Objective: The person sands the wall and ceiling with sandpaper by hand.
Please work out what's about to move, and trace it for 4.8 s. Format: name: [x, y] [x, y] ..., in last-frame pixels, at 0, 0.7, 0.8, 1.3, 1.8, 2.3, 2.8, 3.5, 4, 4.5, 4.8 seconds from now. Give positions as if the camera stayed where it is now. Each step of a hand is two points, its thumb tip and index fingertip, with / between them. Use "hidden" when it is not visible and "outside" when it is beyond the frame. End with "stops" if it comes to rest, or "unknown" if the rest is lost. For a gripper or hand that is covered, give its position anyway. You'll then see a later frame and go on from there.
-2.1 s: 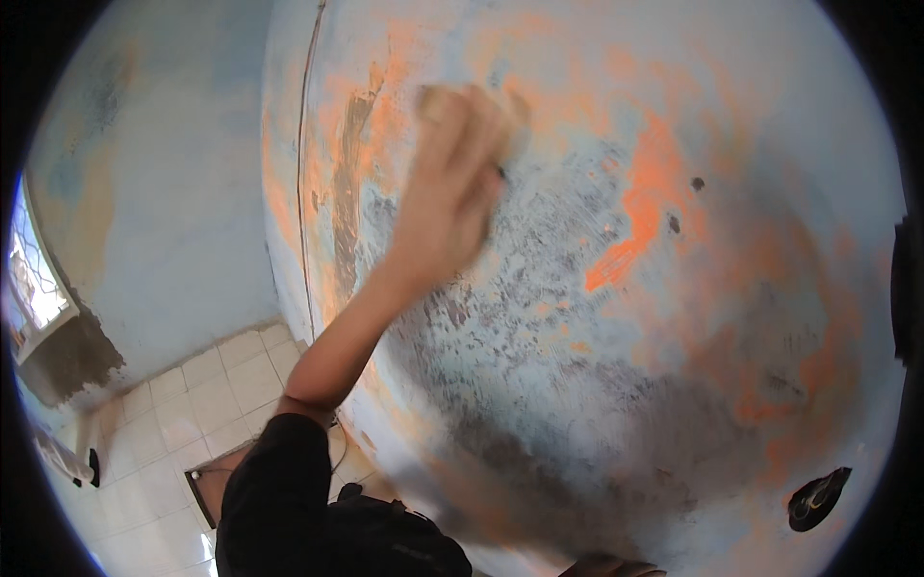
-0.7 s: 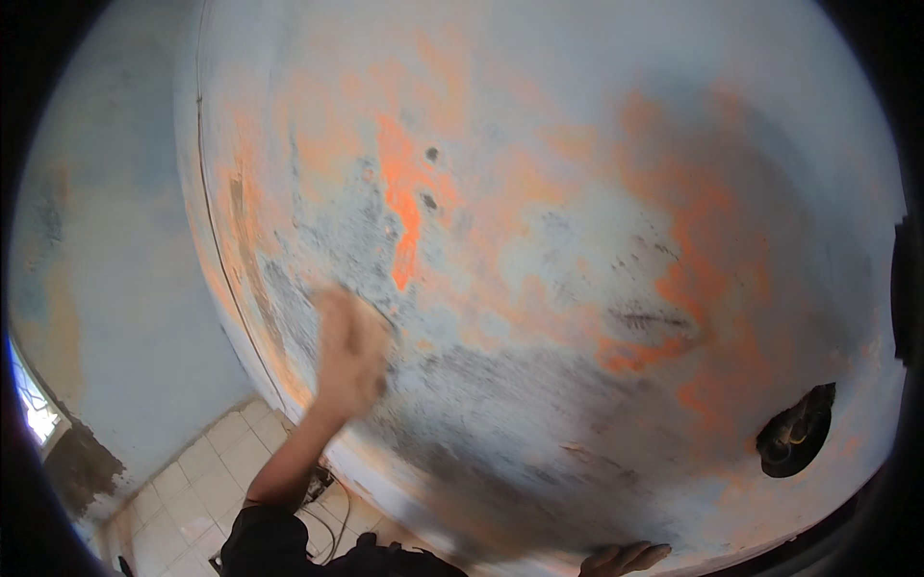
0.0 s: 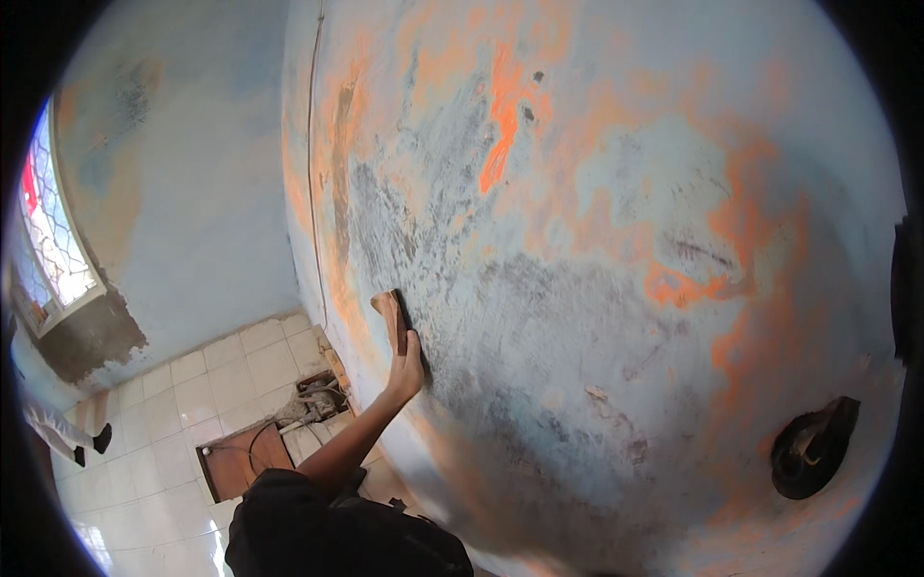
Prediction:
folded tan sandpaper: [390, 314] [475, 452] [470, 440] [445, 405] [451, 412] [374, 289] [354, 211] [344, 147] [352, 126] [345, 108] [468, 337]
left hand: [423, 352]/[406, 320] [486, 489]/[485, 453] [486, 479]/[482, 441] [466, 438]/[455, 401] [465, 443]/[458, 406] [400, 312]/[389, 295] [370, 236]/[362, 228] [357, 181]/[354, 160] [360, 166]/[363, 126] [366, 144]/[359, 106] [452, 351]/[481, 316]
right hand: [604, 556]/[647, 567] [603, 559]/[644, 560] [602, 559]/[643, 559] [598, 554]/[636, 551] [566, 531]/[603, 520] [488, 459]/[533, 440] [483, 419]/[540, 420] unknown

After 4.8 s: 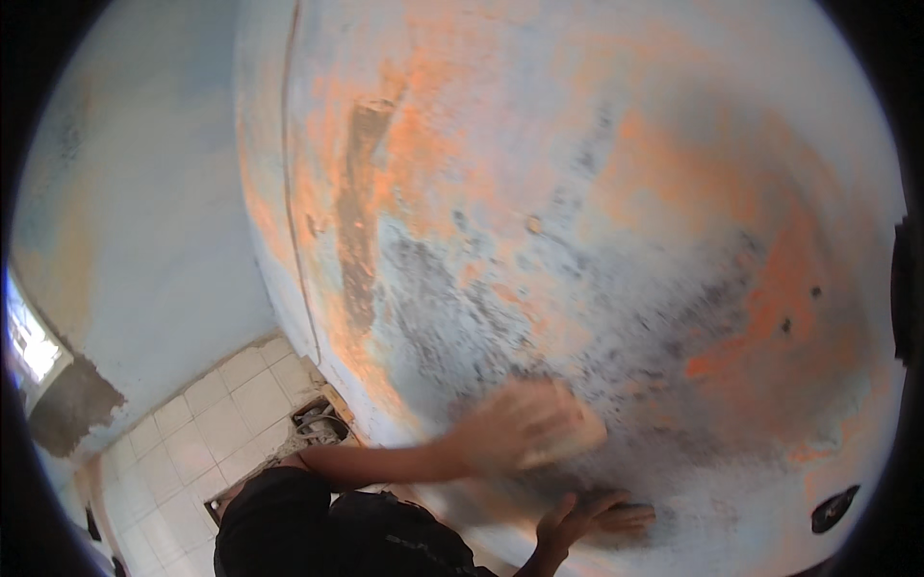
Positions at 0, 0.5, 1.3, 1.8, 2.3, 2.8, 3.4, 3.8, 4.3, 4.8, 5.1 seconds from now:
folded tan sandpaper: [566, 430] [574, 502] [674, 559] [747, 545] [788, 543] [787, 540] [788, 540] [799, 536] stops
left hand: [546, 443]/[581, 410] [544, 521]/[568, 498] [510, 463]/[504, 427] [511, 458]/[501, 420] unknown
right hand: [570, 492]/[629, 493] [571, 517]/[600, 515] [698, 562]/[705, 558] [763, 532]/[767, 543] [804, 525]/[805, 536] [811, 522]/[807, 532] stops

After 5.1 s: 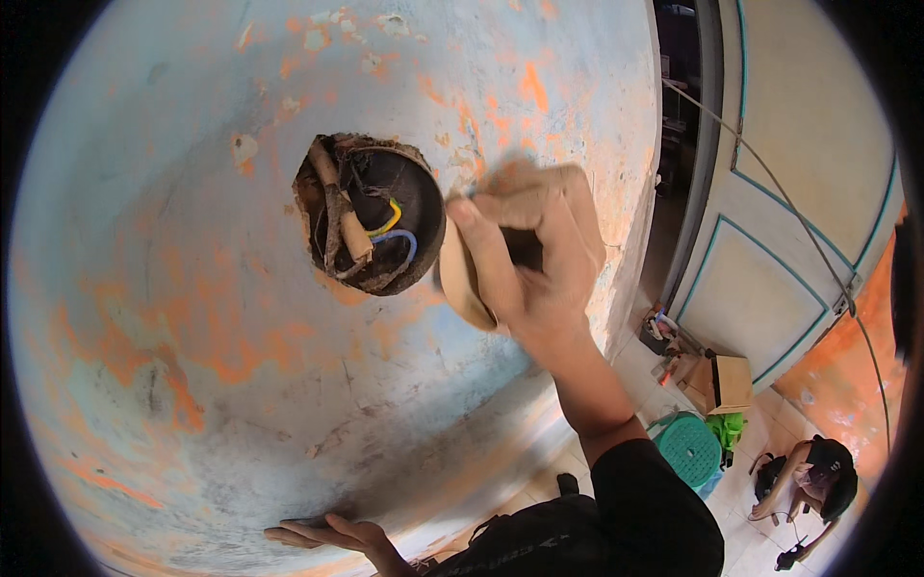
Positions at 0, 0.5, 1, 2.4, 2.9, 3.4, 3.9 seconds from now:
folded tan sandpaper: [476, 267] [478, 268] [479, 192] [479, 198] [477, 255] [489, 272] [491, 230]
right hand: [467, 200]/[490, 211] [464, 198]/[489, 210] [472, 138]/[495, 149] [458, 147]/[486, 150] [452, 184]/[476, 180] [456, 197]/[478, 196] [460, 178]/[483, 166]

